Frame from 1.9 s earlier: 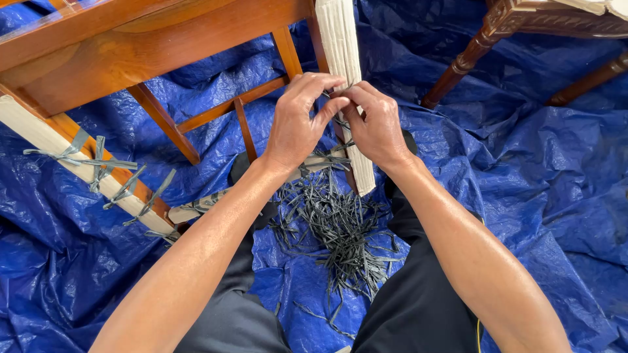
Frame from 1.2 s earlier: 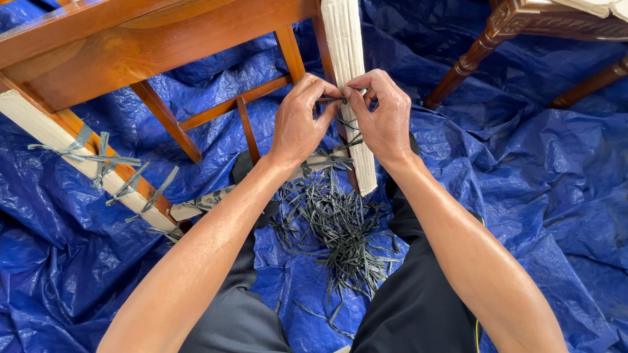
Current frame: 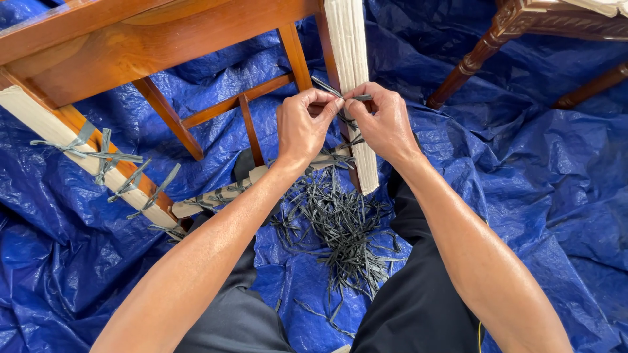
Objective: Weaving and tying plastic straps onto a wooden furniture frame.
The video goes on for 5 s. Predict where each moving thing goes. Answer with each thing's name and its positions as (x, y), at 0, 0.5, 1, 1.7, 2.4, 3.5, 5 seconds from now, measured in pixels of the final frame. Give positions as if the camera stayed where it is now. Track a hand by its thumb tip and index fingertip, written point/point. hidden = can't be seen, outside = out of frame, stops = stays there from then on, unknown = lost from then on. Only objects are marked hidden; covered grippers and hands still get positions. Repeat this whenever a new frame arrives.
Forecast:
gray plastic strap: hidden hidden hidden hidden (352, 214) (352, 96) (377, 87)
left hand: (341, 100)/(338, 101) (341, 103)/(335, 104) (340, 108)/(335, 105) (310, 97)/(301, 88) (311, 97)/(304, 88) (304, 56)/(323, 64) (307, 75)/(306, 79)
right hand: (351, 101)/(349, 99) (345, 99)/(346, 96) (345, 93)/(352, 94) (375, 140)/(379, 150) (347, 220)/(346, 212) (384, 116)/(372, 137) (383, 73)/(372, 53)

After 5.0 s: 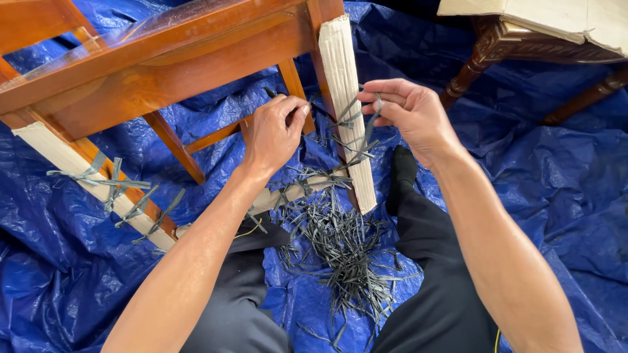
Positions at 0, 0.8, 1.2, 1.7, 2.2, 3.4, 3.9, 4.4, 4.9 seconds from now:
gray plastic strap: (371, 116) (325, 106) (330, 102) (331, 106) (330, 93) (324, 102) (326, 88) (331, 97) (333, 96)
left hand: (306, 106)/(305, 109) (344, 130)/(337, 128) (314, 88)/(319, 93) (324, 100)/(317, 107) (298, 90)/(305, 97) (315, 100)/(311, 101) (314, 86)/(318, 81) (326, 98)/(323, 94) (332, 87)/(330, 95)
right hand: (376, 104)/(365, 86) (329, 103)/(331, 96) (331, 104)/(328, 99) (333, 111)/(334, 101) (347, 93)/(351, 95) (331, 84)/(336, 86) (327, 91)/(328, 93) (338, 97)/(334, 91) (332, 96)/(339, 94)

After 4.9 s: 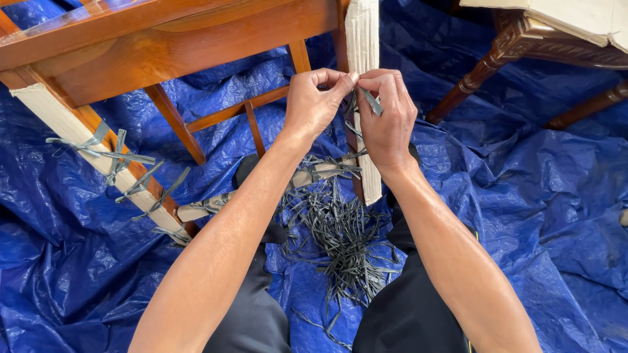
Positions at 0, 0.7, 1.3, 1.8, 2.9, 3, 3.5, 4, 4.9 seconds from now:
gray plastic strap: hidden hidden hidden (343, 237) (377, 152) (378, 152) (411, 169) (447, 158) (463, 71)
left hand: (356, 76)/(351, 84) (329, 66)/(328, 72) (312, 78)/(309, 77) (311, 86)/(310, 85) (360, 149)/(356, 154) (354, 145)/(349, 151) (349, 162)/(346, 164) (353, 178)/(352, 183) (320, 77)/(321, 77)
right hand: (356, 86)/(365, 84) (366, 89)/(373, 91) (337, 217)/(343, 215) (342, 243)/(340, 238) (396, 150)/(381, 148) (397, 145)/(382, 152) (432, 113)/(423, 136) (464, 99)/(443, 120) (468, 47)/(453, 58)

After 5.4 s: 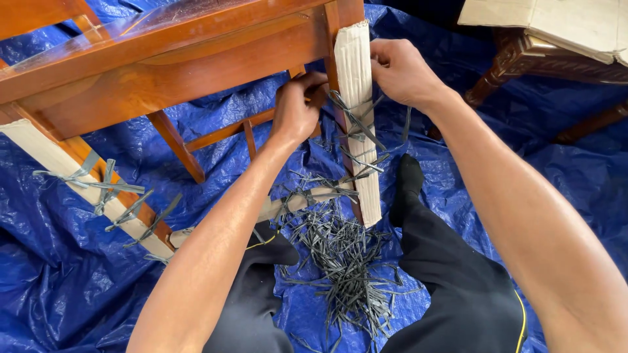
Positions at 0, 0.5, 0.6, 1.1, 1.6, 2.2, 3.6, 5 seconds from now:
gray plastic strap: (378, 98) (377, 96) (365, 96) (335, 78) (340, 93) (346, 91) (348, 82) (343, 76)
left hand: (327, 88)/(329, 79) (310, 87)/(306, 94) (308, 89)/(305, 95) (331, 96)/(323, 102) (320, 88)/(334, 73) (338, 81)/(342, 95) (351, 92)/(346, 75) (333, 74)/(339, 69)
right hand: (362, 61)/(357, 59) (379, 101)/(371, 76) (374, 88)/(369, 76) (343, 84)/(344, 75) (341, 92)/(335, 84) (343, 98)/(348, 91) (347, 80)/(357, 80) (345, 81)/(343, 81)

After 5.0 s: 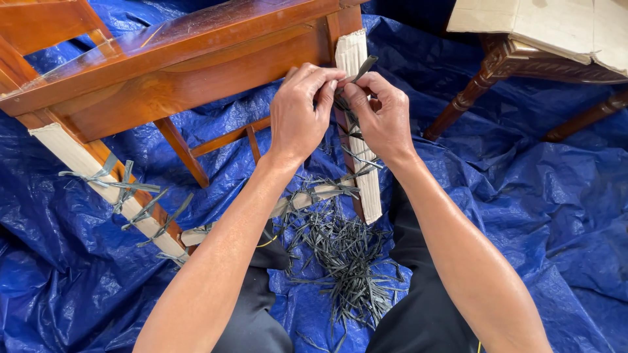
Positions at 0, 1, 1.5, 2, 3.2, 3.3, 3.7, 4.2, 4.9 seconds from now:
gray plastic strap: (346, 82) (350, 86) (350, 86) (358, 89) hidden hidden hidden (356, 90) (356, 90)
gray plastic strap: hidden hidden hidden hidden hidden hidden hidden (367, 238) (361, 179)
left hand: (337, 80)/(343, 75) (342, 83)/(339, 80) (340, 85)/(337, 83) (330, 88)/(328, 78) (335, 231)/(337, 230) (333, 236)/(336, 236) (365, 242)/(367, 237) (371, 242)/(372, 235) (355, 186)/(359, 188)
right hand: (348, 87)/(346, 87) (352, 87)/(359, 80) (352, 91)/(358, 86) (365, 95)/(374, 91) (373, 180)/(385, 185) (371, 184)/(384, 188) (365, 184)/(379, 186) (365, 185)/(379, 187) (378, 158)/(360, 153)

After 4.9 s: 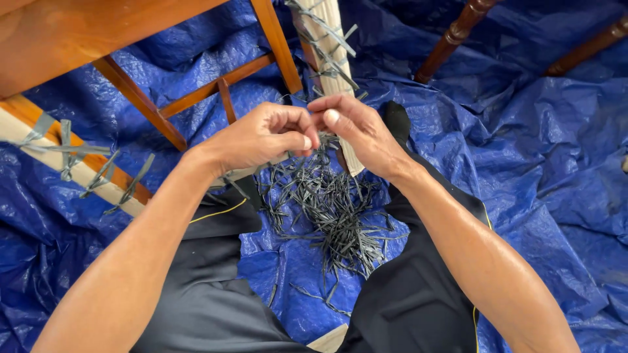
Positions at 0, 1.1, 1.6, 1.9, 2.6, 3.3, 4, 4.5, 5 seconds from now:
gray plastic strap: (316, 137) outside (367, 49) outside outside outside outside outside outside
left hand: (309, 145)/(315, 147) (248, 70)/(245, 84) (284, 32)/(293, 29) (271, 26)/(273, 20) outside outside/(290, 2) outside outside outside
right hand: (331, 111)/(314, 108) outside/(447, 18) outside outside outside outside outside outside (290, 2)/outside

